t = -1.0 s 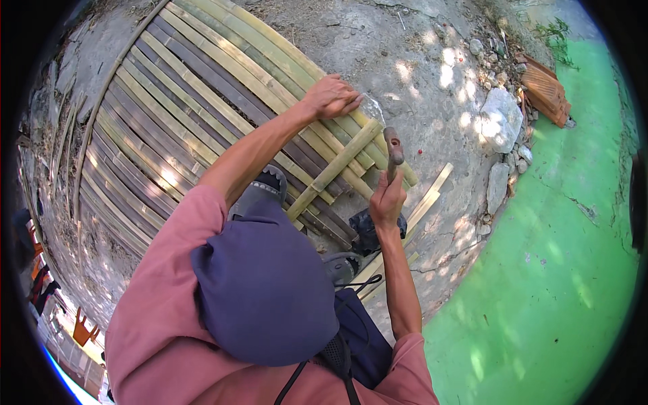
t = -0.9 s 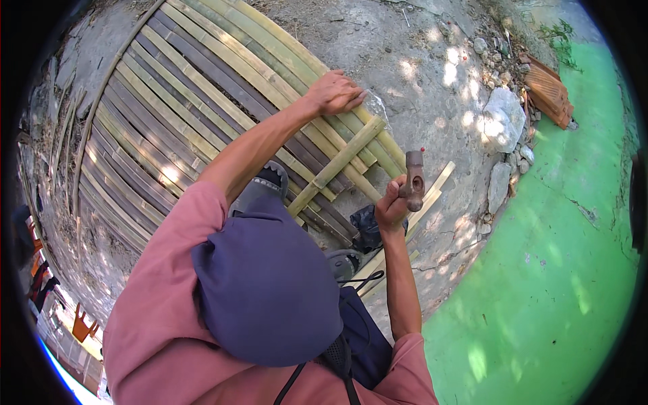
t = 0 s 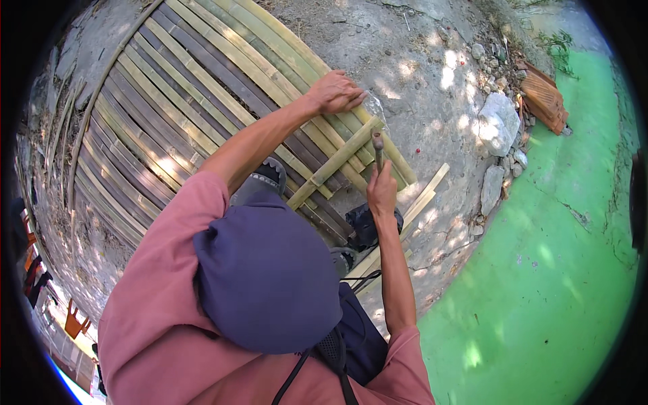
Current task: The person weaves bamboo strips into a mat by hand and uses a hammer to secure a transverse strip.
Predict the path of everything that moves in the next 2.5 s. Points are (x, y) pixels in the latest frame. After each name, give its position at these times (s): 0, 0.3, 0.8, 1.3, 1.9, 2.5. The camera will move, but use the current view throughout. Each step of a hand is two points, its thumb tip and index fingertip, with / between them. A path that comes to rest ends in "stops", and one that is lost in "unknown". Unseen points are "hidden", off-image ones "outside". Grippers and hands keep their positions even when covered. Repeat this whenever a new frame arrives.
hammer with green handle: (379, 154) (405, 164) (423, 176) (410, 150) (388, 153) (406, 174)
right hand: (376, 170)/(381, 169) (386, 170)/(391, 170) (387, 164)/(391, 166) (400, 160)/(395, 167) (374, 160)/(378, 163) (402, 193)/(407, 194)

